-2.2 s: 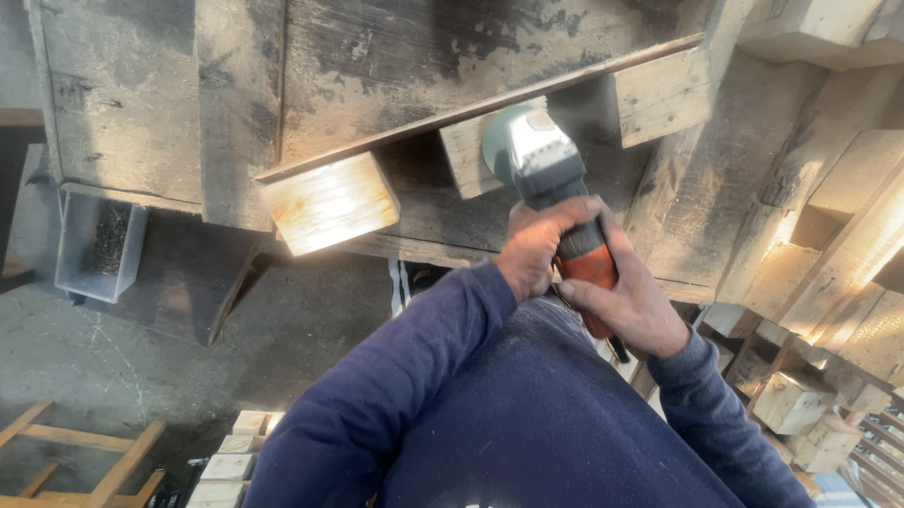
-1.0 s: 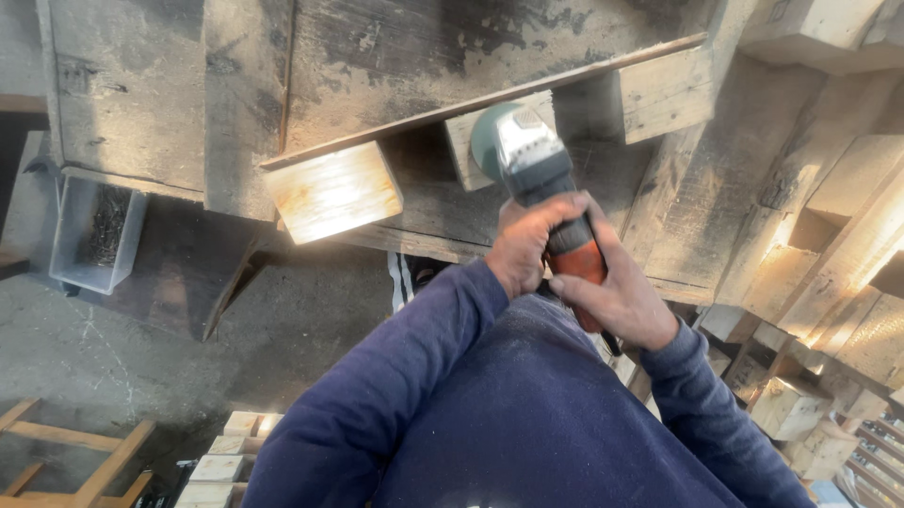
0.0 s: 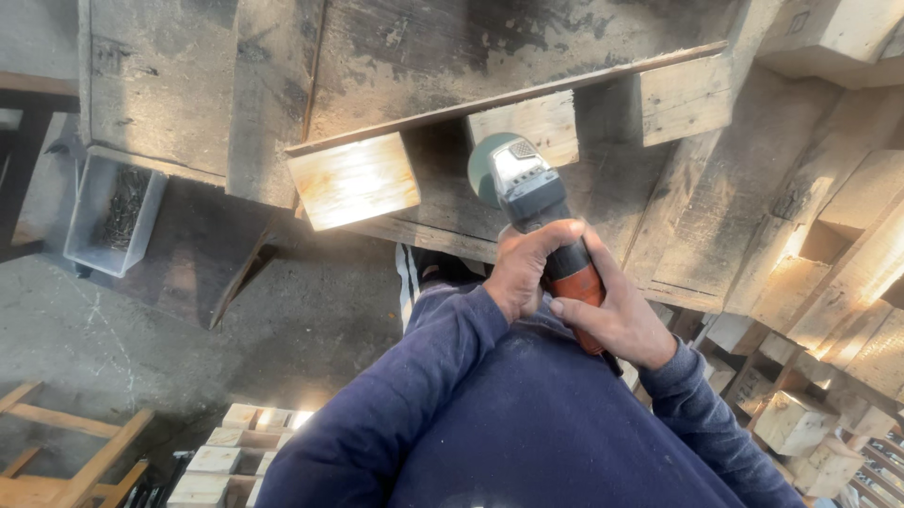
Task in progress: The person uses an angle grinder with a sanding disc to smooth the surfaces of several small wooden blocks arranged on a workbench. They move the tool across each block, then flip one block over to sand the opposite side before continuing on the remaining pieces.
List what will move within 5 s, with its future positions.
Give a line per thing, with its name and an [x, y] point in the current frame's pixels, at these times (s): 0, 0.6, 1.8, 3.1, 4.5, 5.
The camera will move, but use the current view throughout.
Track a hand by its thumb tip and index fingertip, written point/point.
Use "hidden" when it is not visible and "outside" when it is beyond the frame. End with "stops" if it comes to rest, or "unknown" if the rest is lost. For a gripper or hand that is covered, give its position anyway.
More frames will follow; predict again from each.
orange and black angle grinder: [548, 229] [597, 200] [589, 227] [589, 255] [683, 246] [733, 216]
left hand: [573, 221]/[566, 213] [622, 195]/[622, 193] [615, 237]/[610, 230] [612, 263]/[604, 249] [716, 248]/[702, 243] [767, 223]/[743, 215]
right hand: [555, 299]/[579, 215] [589, 274]/[628, 200] [592, 309]/[618, 230] [610, 333]/[626, 244] [694, 322]/[700, 246] [739, 287]/[761, 216]

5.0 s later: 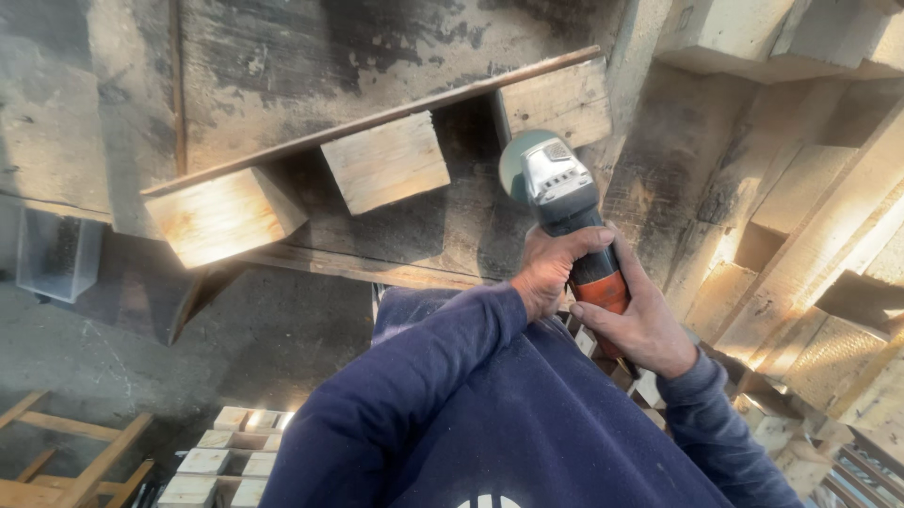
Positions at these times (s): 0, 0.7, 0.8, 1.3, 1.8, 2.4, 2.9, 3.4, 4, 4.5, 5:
orange and black angle grinder: [576, 229] [568, 187] [571, 165] [569, 187] [599, 214] [589, 228] [618, 227] [637, 216] [636, 200] [641, 204] [638, 181]
left hand: [603, 238]/[594, 225] [599, 191]/[592, 186] [601, 169]/[595, 168] [595, 190]/[587, 185] [623, 218]/[618, 205] [615, 241]/[607, 225] [645, 242]/[639, 228] [663, 231]/[660, 228] [662, 214]/[658, 204] [669, 212]/[665, 202] [665, 174]/[662, 175]
right hand: [575, 309]/[611, 226] [574, 268]/[610, 192] [574, 253]/[611, 170] [578, 280]/[606, 199] [593, 292]/[639, 208] [583, 306]/[624, 224] [604, 302]/[653, 227] [618, 290]/[673, 220] [623, 281]/[676, 207] [627, 280]/[678, 203] [629, 252]/[667, 175]

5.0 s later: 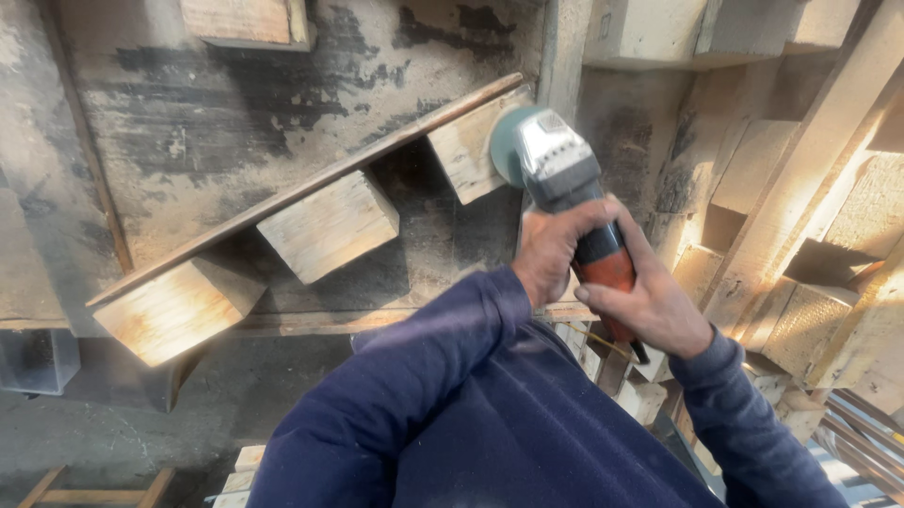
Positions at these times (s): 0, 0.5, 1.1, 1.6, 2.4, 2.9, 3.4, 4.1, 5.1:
orange and black angle grinder: [582, 216] [585, 195] [591, 208] [569, 216] [548, 236] [528, 205] [536, 233] [585, 228] [573, 225]
left hand: [605, 211]/[606, 205] [610, 188]/[610, 186] [621, 196]/[620, 193] [596, 214]/[590, 202] [576, 217]/[574, 208] [554, 218]/[550, 204] [563, 235]/[560, 221] [618, 233]/[614, 234] [605, 236]/[594, 224]
right hand: [583, 293]/[611, 202] [590, 276]/[620, 184] [588, 280]/[627, 193] [573, 294]/[599, 205] [551, 305]/[582, 208] [540, 293]/[567, 199] [543, 315]/[570, 222] [580, 310]/[617, 228] [572, 308]/[605, 225]

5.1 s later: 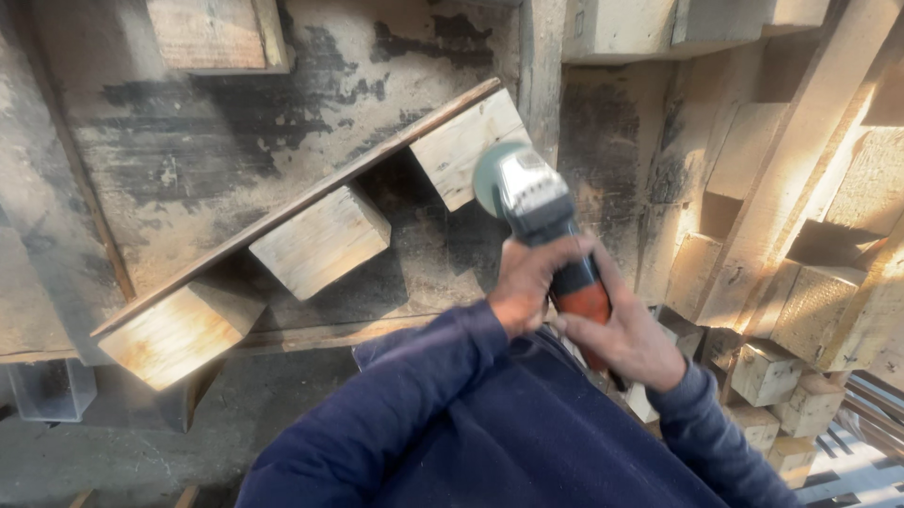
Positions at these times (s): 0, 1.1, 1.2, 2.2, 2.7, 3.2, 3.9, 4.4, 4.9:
orange and black angle grinder: [555, 243] [496, 128] [488, 133] [487, 283] [482, 338] [425, 335] [484, 355] [496, 429] [513, 440]
wooden plank with three attached blocks: [316, 233] [316, 233] [316, 233] [316, 233] [306, 242] [329, 230] [274, 222] [333, 195] [349, 197]
left hand: [586, 253]/[577, 240] [521, 133]/[522, 123] [513, 139]/[514, 127] [470, 341]/[463, 295] [315, 317]/[231, 246] [328, 306]/[261, 220] [214, 244]/[216, 223] [367, 240]/[305, 154] [319, 239]/[359, 165]
right hand: [561, 325]/[588, 240] [528, 212]/[534, 112] [522, 216]/[526, 116] [466, 328]/[489, 275] [450, 382]/[484, 328] [411, 384]/[438, 333] [457, 392]/[481, 341] [472, 453]/[490, 421] [496, 454]/[507, 429]

